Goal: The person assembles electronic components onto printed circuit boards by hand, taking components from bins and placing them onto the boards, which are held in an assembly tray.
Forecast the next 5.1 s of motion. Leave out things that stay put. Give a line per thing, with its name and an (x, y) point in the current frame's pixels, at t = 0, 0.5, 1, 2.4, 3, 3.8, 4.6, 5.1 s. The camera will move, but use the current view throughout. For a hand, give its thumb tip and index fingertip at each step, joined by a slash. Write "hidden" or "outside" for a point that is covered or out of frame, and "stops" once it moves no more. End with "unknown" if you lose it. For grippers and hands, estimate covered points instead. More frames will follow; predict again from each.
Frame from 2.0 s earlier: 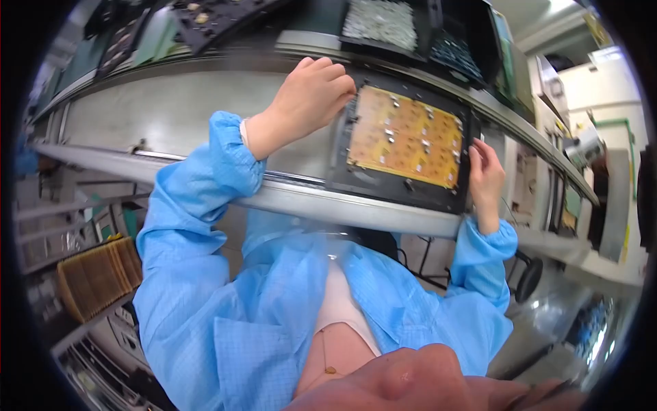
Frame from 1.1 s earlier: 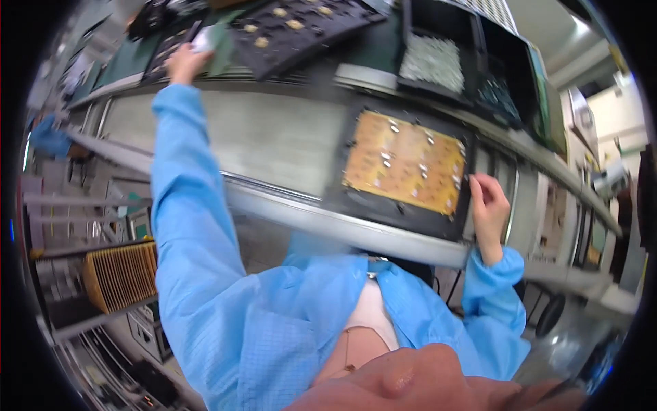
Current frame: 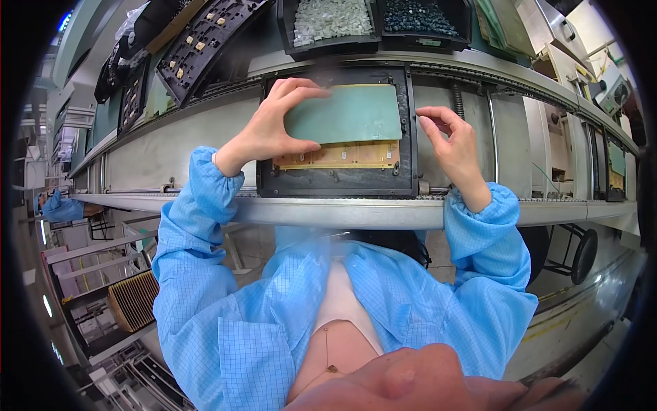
black assembly tray: (339, 134) (339, 134) (339, 134) (339, 134) (339, 134) (305, 149) (488, 162) (488, 162)
yellow circuit board: (338, 144) (338, 144) (338, 144) (338, 144) (338, 144) (285, 139) (484, 167) (484, 167)
green cover plate: (342, 114) (345, 112) (344, 114) (343, 114) (348, 106) (319, 112) (500, 143) (500, 143)
black assembly tray: (208, 41) (208, 41) (208, 41) (208, 41) (208, 41) (208, 41) (195, 51) (268, 155)
left hand: (312, 146)/(327, 97) (317, 143)/(330, 97) (313, 149)/(324, 101) (315, 144)/(317, 91) (375, 175)/(360, 165) (208, 100)/(200, 105) (177, 94)/(186, 90) (218, 193)/(228, 183)
right hand: (424, 119)/(420, 112) (423, 121)/(419, 114) (418, 129)/(415, 114) (412, 141)/(411, 105) (391, 147)/(384, 134) (277, 172)/(275, 163) (420, 177)/(425, 172) (380, 122)/(364, 123)

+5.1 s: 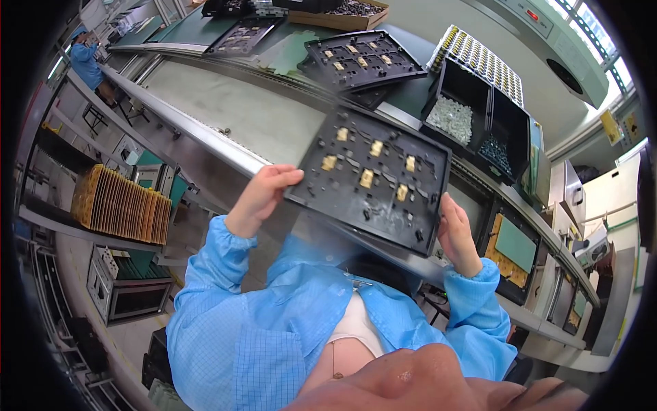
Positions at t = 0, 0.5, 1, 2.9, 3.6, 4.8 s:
black assembly tray: (372, 175) (401, 187) (401, 180) hidden (363, 168) (363, 168)
stack of green cover plates: hidden hidden hidden (175, 399) (203, 282) (293, 33)
green cover plate: hidden hidden hidden (166, 371) (166, 371) (150, 393)
left hand: (296, 173)/(305, 172) (343, 176)/(343, 184) (344, 175)/(340, 183) (172, 386)/(176, 401) (206, 335)/(195, 319) (149, 396)/(150, 399)
right hand: (444, 200)/(430, 195) (449, 211)/(440, 208) (454, 209)/(444, 206) (318, 149)/(308, 148) (192, 301)/(190, 294) (290, 26)/(297, 28)

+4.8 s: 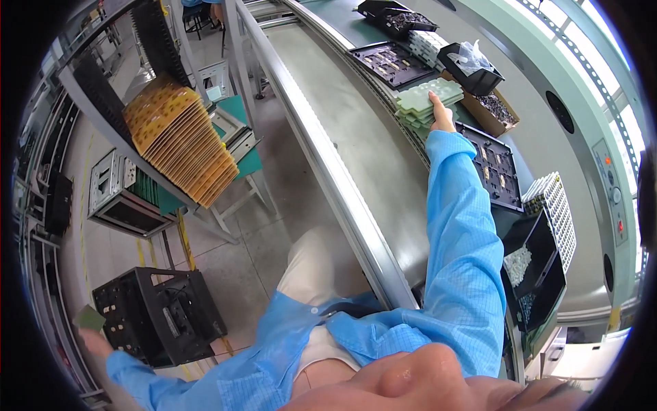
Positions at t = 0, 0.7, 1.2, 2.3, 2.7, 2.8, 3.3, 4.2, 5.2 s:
green cover plate: (89, 320) (356, 122) (417, 97) hidden hidden hidden hidden hidden (435, 98)
stack of black assembly trays: (121, 319) (121, 319) (121, 319) (124, 314) (120, 318) (120, 318) (125, 316) (157, 331) (459, 170)
left hand: (87, 323)/(86, 326) (301, 121)/(314, 119) (380, 100)/(380, 101) (143, 361)/(149, 356) (138, 351)/(143, 363) (137, 351)/(145, 360) (141, 351)/(149, 345) (177, 376)/(180, 364) (417, 193)/(408, 199)
right hand: (432, 92)/(434, 96) (437, 88)/(451, 96) (444, 84)/(443, 76) (118, 259)/(131, 263) (105, 272)/(118, 279) (106, 271)/(118, 279) (108, 271)/(118, 274) (139, 283)/(154, 292) (531, 181)/(508, 179)

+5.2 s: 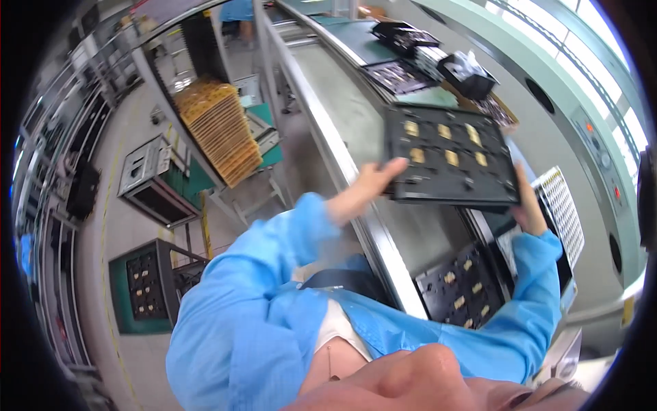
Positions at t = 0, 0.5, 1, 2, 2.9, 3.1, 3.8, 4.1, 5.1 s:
stack of black assembly trays: (450, 154) (501, 149) (492, 135) stops
stack of black assembly trays: (146, 286) (146, 286) (146, 286) (150, 275) (153, 279) (157, 273) (164, 280) (168, 279) (342, 145)
left hand: (400, 162)/(399, 176) (483, 145)/(459, 168) (460, 162)/(440, 163) (172, 286)/(157, 275) (166, 297)/(151, 283) (202, 344)/(191, 347) (169, 326)/(165, 328) (162, 312)/(170, 323) (273, 173)/(280, 174)
right hand: (518, 159)/(498, 162) (551, 152)/(535, 158) (546, 133)/(548, 130) (197, 233)/(193, 227) (157, 261)/(165, 262) (166, 262)/(172, 261) (164, 244)/(184, 241) (172, 246)/(190, 247) (426, 173)/(425, 190)

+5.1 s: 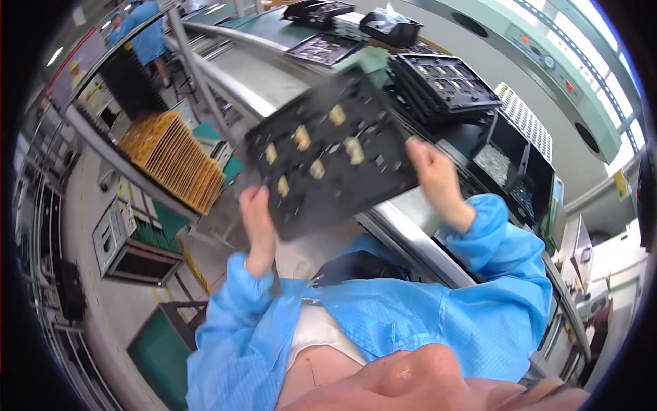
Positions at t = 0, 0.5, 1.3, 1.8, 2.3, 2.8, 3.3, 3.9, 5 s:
black assembly tray: hidden (456, 241) (460, 247) (450, 217) (448, 214) (452, 217) (453, 224) stops
stack of black assembly trays: (331, 152) (450, 85) (508, 128) stops
yellow circuit board: (149, 132) (149, 132) (149, 132) (151, 156) (151, 190) (304, 213) (443, 266) (452, 214) (442, 216)
left hand: (259, 193)/(264, 190) (400, 47)/(383, 60) (288, 90)/(290, 76) (166, 152)/(145, 149) (179, 218)/(174, 201) (299, 257)/(313, 249) (428, 279)/(441, 289) (453, 177)/(457, 176) (437, 181)/(444, 180)
right hand: (408, 145)/(410, 158) (501, 106)/(502, 113) (501, 259)/(501, 260) (489, 236)/(488, 233) (489, 232)/(487, 229) (487, 237)/(490, 232) (479, 244)/(467, 233) (476, 247)/(477, 238) (469, 249)/(474, 245)

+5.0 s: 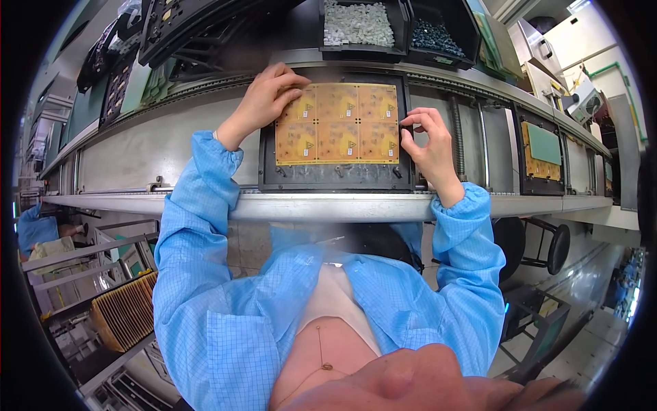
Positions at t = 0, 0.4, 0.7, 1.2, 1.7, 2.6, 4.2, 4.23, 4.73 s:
left hand: (298, 91)/(306, 82) (297, 97)/(304, 83) (291, 110)/(300, 97) (292, 111)/(304, 103) (272, 149)/(280, 143) (301, 155)/(286, 160) (298, 123)/(286, 115) (293, 123)/(281, 115) (296, 119)/(296, 115)
right hand: (406, 131)/(408, 122) (410, 134)/(409, 124) (405, 139)/(402, 126) (405, 141)/(404, 127) (418, 160)/(416, 146) (423, 161)/(415, 154) (328, 83)/(329, 74) (316, 84)/(315, 74) (303, 79)/(300, 75)

